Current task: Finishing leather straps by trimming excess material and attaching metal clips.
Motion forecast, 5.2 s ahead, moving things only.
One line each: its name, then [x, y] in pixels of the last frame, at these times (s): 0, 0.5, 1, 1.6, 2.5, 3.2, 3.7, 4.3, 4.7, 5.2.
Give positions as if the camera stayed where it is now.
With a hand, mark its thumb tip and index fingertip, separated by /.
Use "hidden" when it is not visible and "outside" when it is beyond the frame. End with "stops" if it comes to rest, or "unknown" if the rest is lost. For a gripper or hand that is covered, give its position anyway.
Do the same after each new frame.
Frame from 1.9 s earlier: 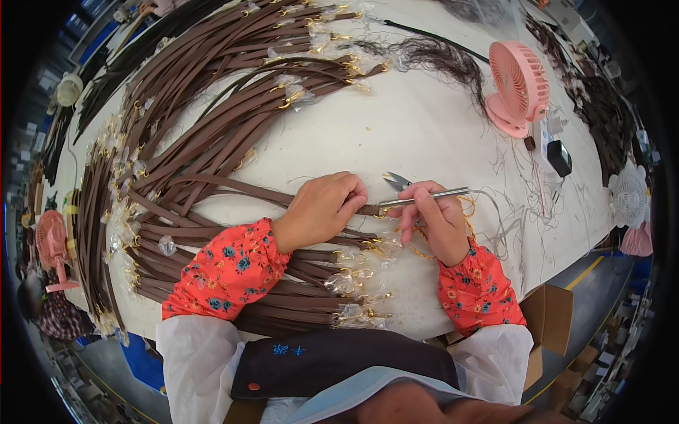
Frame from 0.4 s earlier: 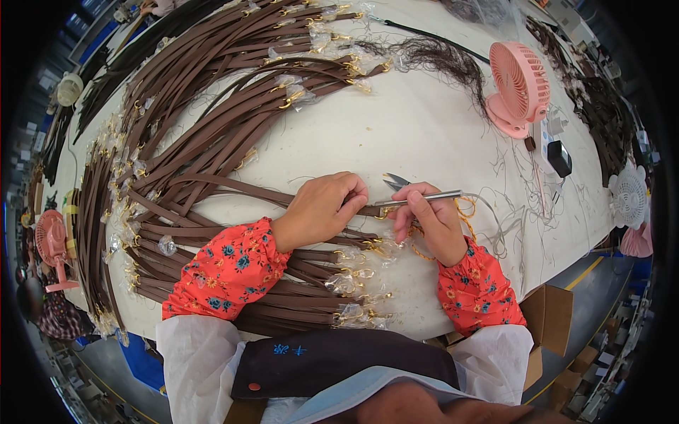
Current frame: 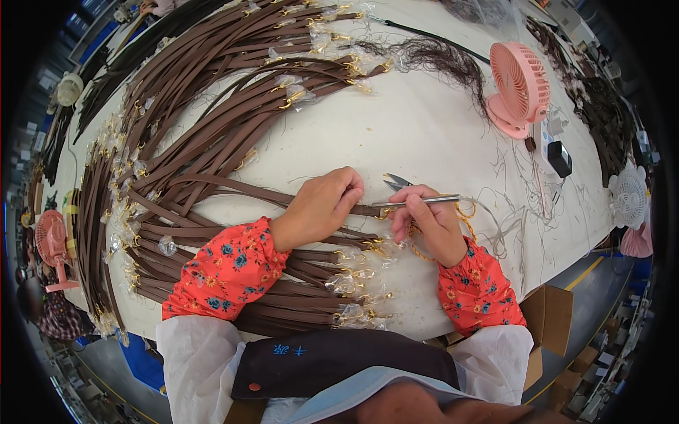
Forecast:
brown leather strap with gold clip: [265, 194] [265, 192] [265, 175] [263, 180] [265, 182] [266, 180] stops
left hand: [358, 193]/[355, 191] [354, 199]/[352, 184] [353, 209]/[349, 200] [356, 206]/[353, 199] [361, 198]/[356, 187] [361, 201]/[357, 188] [361, 200]/[356, 188] [362, 195]/[362, 184] [358, 199]/[358, 194] [357, 210]/[355, 205]
right hand: [412, 196]/[392, 202] [419, 200]/[401, 192] [405, 208]/[396, 198] [423, 191]/[402, 187] [418, 195]/[398, 201] [417, 196]/[397, 201] unknown

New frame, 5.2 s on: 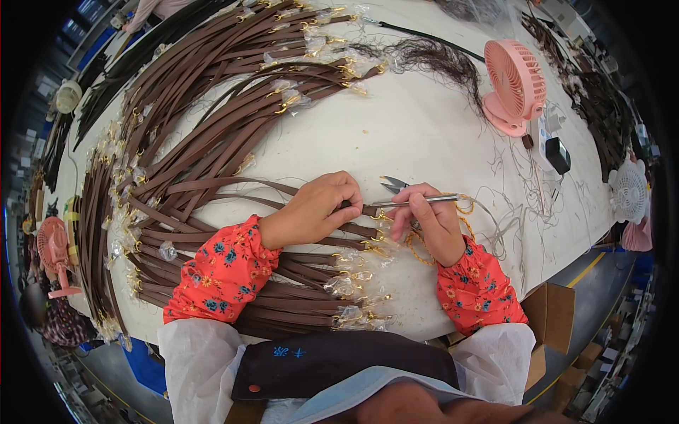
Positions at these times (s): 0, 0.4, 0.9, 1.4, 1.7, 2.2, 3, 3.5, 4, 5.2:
corded silver heat pen: [416, 201] [417, 201] [414, 203] [401, 224] [400, 223] [411, 208] [411, 198] [415, 198] [429, 189] [417, 199]
brown leather strap with gold clip: [265, 182] [267, 183] [256, 184] [255, 205] stops
brown leather strap with gold clip: hidden hidden hidden hidden [200, 162] [210, 159] [263, 184] stops
left hand: [355, 212]/[353, 207] [356, 214]/[353, 209] [352, 205]/[351, 200] [291, 147]/[295, 122] [263, 135]/[260, 115] [276, 138]/[274, 129] [358, 218]/[353, 208] [361, 216]/[362, 205] [352, 205]/[349, 193] [356, 211]/[352, 201]
right hand: [415, 196]/[395, 200] [414, 196]/[395, 201] [412, 198]/[398, 201] [389, 236]/[379, 230] [388, 235]/[379, 230] [395, 217]/[386, 213] [398, 213]/[394, 200] [401, 211]/[399, 198] [430, 184]/[411, 183] [417, 191]/[398, 201]

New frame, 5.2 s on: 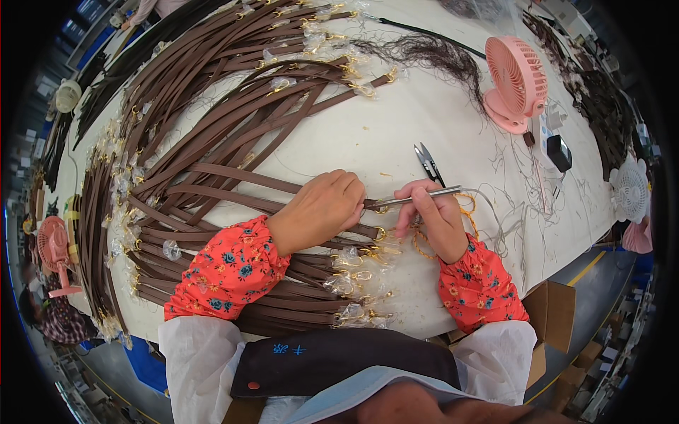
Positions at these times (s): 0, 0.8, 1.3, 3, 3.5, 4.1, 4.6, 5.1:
corded silver heat pen: [418, 196] [418, 196] [417, 196] hidden [421, 199] [419, 196] [433, 185] [420, 198]

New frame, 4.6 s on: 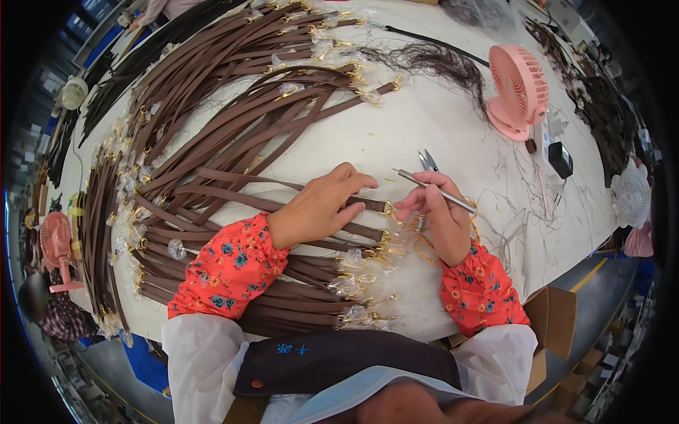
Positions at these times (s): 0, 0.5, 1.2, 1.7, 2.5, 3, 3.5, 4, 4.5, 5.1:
corded silver heat pen: [436, 191] [424, 203] hidden hidden [422, 200] [421, 200] [422, 200] [429, 199] [446, 186] [416, 201]
brown leather strap with gold clip: [274, 181] [271, 179] [272, 180] [272, 180] [272, 179] [272, 179] [272, 179] [239, 204] [268, 202] [268, 202]
brown leather strap with gold clip: [290, 126] [290, 126] [290, 126] [290, 126] [290, 126] [290, 126] [290, 126] [290, 126] [307, 153] [307, 169]
left hand: [362, 209]/[366, 196] [362, 204]/[360, 201] [363, 206]/[359, 203] [362, 207]/[358, 205] [363, 212]/[360, 209] unknown
right hand: [431, 187]/[412, 179] [417, 196]/[399, 205] unknown

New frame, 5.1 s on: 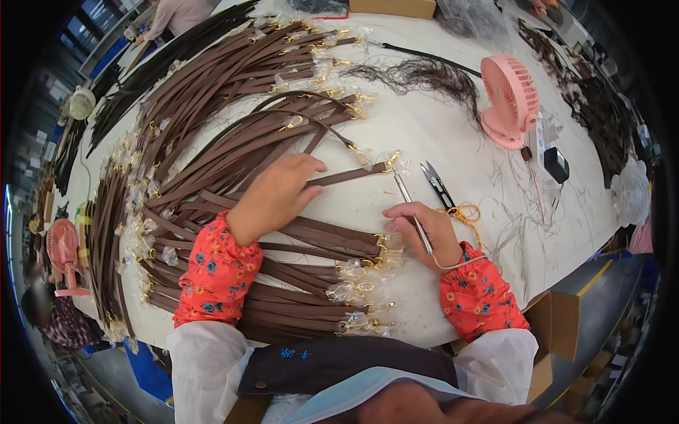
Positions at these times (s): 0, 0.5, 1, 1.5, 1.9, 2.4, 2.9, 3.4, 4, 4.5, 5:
corded silver heat pen: [413, 212] [426, 208] [429, 207] [416, 206] [420, 202] [421, 204] [418, 206] [424, 211] stops
brown leather strap with gold clip: [310, 184] [279, 206] [287, 207] [286, 208] stops
left hand: [315, 191]/[321, 166] [341, 215]/[347, 206] [363, 221]/[371, 212] [364, 216]/[367, 201] [369, 217]/[373, 203] [368, 217]/[375, 209] [368, 214]/[368, 209] [363, 219]/[359, 216] stops
right hand: [398, 222]/[394, 213] [409, 216]/[402, 201] [416, 210]/[408, 191] [404, 216]/[399, 203] [409, 211]/[406, 198] [413, 211]/[407, 198] [411, 215]/[405, 203] [422, 207]/[404, 211] [415, 208]/[399, 216] stops

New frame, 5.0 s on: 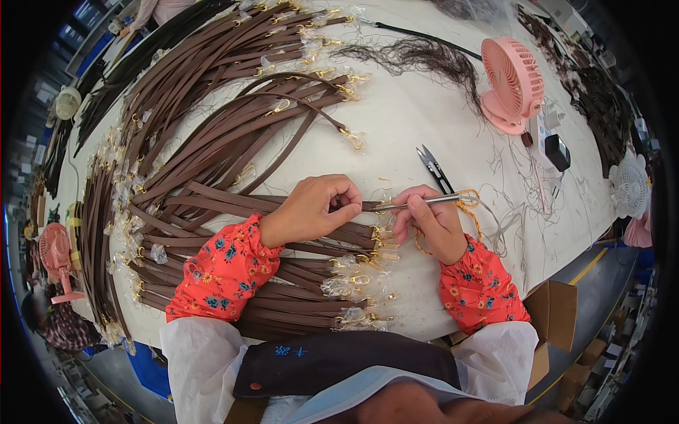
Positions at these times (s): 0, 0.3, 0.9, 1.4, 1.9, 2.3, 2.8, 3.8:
corded silver heat pen: [418, 201] [422, 200] [419, 200] [416, 201] [416, 200] [423, 200] [431, 197] [424, 202]
left hand: [357, 209]/[352, 206] [356, 201]/[360, 193] [352, 207]/[352, 202] [352, 216]/[354, 211] [353, 217]/[354, 213] [350, 210]/[352, 198] stops
right hand: [413, 197]/[394, 203] [419, 194]/[399, 201] [417, 194]/[397, 200] [415, 195]/[395, 200] [414, 194]/[396, 201] [419, 196]/[404, 198] [425, 200]/[410, 181] [413, 199]/[395, 193]

